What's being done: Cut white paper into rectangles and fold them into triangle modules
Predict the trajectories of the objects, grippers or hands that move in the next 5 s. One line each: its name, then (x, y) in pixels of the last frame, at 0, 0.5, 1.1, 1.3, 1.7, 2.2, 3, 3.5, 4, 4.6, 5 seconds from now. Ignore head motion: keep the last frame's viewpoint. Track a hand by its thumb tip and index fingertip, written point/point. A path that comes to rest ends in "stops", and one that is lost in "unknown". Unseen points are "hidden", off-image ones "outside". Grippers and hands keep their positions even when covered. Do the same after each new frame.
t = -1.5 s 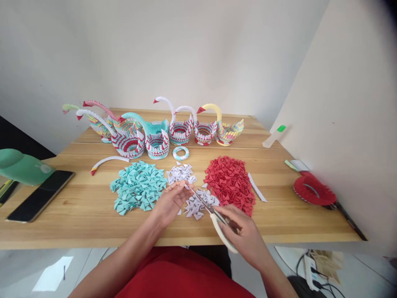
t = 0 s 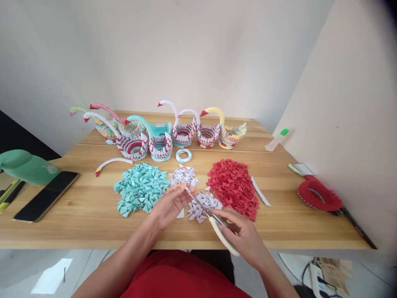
white-handled scissors: (211, 215) (212, 215) (209, 214) (210, 213) (210, 213) (210, 211) (280, 197) stops
small folded white paper triangle: (188, 190) (189, 190) (188, 188) (184, 185) (186, 188) (186, 184) (178, 183) (190, 199) (186, 193) stops
left hand: (186, 185)/(187, 186) (187, 186)/(189, 187) (187, 183)/(188, 184) (183, 181)/(184, 181) (186, 184)/(187, 186) (184, 181)/(185, 182) (177, 183)/(180, 182) (185, 200)/(194, 198) (185, 194)/(188, 192) (185, 199)/(187, 196) (185, 197)/(189, 199)
right hand: (217, 223)/(210, 213) (218, 222)/(211, 212) (215, 221)/(207, 210) (216, 222)/(208, 211) (215, 221)/(208, 210) (218, 220)/(211, 209) (275, 196)/(274, 190) (193, 198)/(191, 200) (191, 194)/(186, 192) (190, 195)/(185, 195) (191, 194)/(185, 196)

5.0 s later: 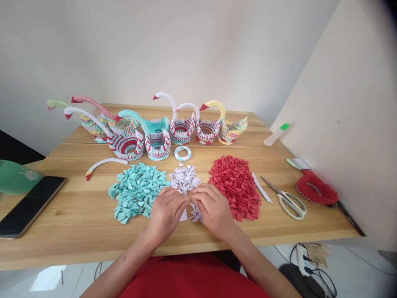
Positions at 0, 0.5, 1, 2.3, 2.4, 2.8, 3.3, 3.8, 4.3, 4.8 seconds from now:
small folded white paper triangle: (189, 197) (192, 203) (189, 201) (178, 192) (181, 193) (192, 201) (191, 200) (188, 195) (184, 194) (184, 199)
left hand: (190, 202)/(194, 203) (189, 202)/(194, 202) (187, 197)/(186, 201) (175, 190)/(175, 190) (178, 191)/(178, 192) (188, 199)/(188, 197) (188, 200)/(188, 196) (185, 195)/(183, 193) (182, 193)/(182, 193) (182, 198)/(182, 199)

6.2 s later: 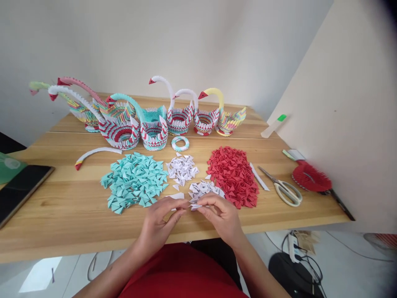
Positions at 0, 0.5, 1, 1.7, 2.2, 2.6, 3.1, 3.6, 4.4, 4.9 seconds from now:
white paper rectangle: (177, 197) (177, 197) (177, 197) (173, 202) (173, 202) (191, 191) (192, 190) (190, 190) stops
left hand: (183, 209)/(188, 207) (168, 221)/(173, 220) (164, 246)/(167, 250) (162, 242)/(163, 254) (161, 204)/(163, 206) (191, 186)/(188, 191) (193, 199)/(194, 189) (188, 194)/(188, 191) (189, 191)/(186, 190) (188, 191)/(186, 188)
right hand: (200, 207)/(198, 206) (210, 203)/(204, 199) (179, 207)/(175, 205) (174, 207)/(177, 212) (187, 197)/(184, 202) (209, 188)/(201, 184) (200, 191)/(199, 193) (195, 191)/(193, 186) (194, 189)/(192, 182) (194, 188)/(192, 181)

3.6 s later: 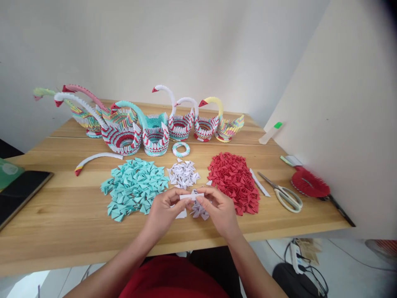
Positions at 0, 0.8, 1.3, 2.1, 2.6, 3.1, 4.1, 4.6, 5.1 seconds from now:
white paper rectangle: (192, 196) (190, 195) (190, 194) (191, 188) (190, 190) (192, 188) (191, 189) (191, 189) (192, 194)
left hand: (191, 200)/(191, 197) (192, 197)/(188, 196) (191, 197)/(188, 194) (186, 186)/(183, 193) (191, 189)/(186, 201) (191, 190)/(188, 199) (189, 193)/(187, 203) (189, 192)/(187, 199) (192, 195)/(189, 203)
right hand: (198, 197)/(196, 192) (197, 195)/(194, 188) (196, 194)/(194, 187) (197, 192)/(195, 182) (207, 192)/(200, 181) (201, 192)/(198, 196) (195, 188)/(196, 192) (196, 189)/(194, 188) (197, 191)/(197, 196)

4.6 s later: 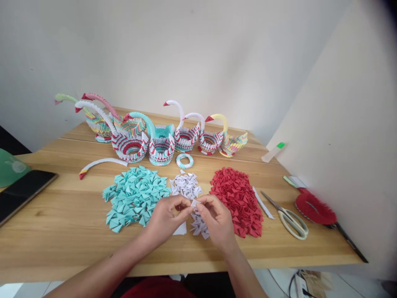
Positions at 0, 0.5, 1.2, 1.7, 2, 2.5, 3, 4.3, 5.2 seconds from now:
left hand: (192, 207)/(189, 214) (195, 211)/(191, 219) (197, 211)/(192, 216) (192, 207)/(188, 216) (195, 209)/(194, 213) (192, 205)/(190, 198) (192, 203)/(191, 209) (193, 208)/(191, 217) (192, 204)/(190, 208)
right hand: (199, 204)/(197, 203) (201, 206)/(200, 212) (201, 203)/(200, 207) (199, 203)/(197, 206) (203, 205)/(200, 206) (203, 207)/(196, 200) (200, 207)/(191, 209) (199, 202)/(198, 201) (196, 204)/(194, 203)

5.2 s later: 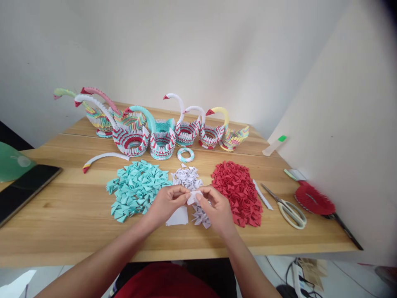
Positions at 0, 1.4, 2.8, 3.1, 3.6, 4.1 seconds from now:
white paper rectangle: (194, 197) (190, 198) (195, 191) (193, 189) (195, 195) (201, 192)
left hand: (193, 195)/(192, 199) (191, 192)/(188, 199) (191, 193)/(190, 200) (190, 192)/(189, 199) (196, 192)/(194, 198) (204, 186)/(199, 194)
right hand: (198, 195)/(195, 195) (202, 197)/(193, 194) (197, 195)/(197, 197) (195, 189)/(195, 197) (202, 191)/(195, 188) (211, 182)/(204, 193)

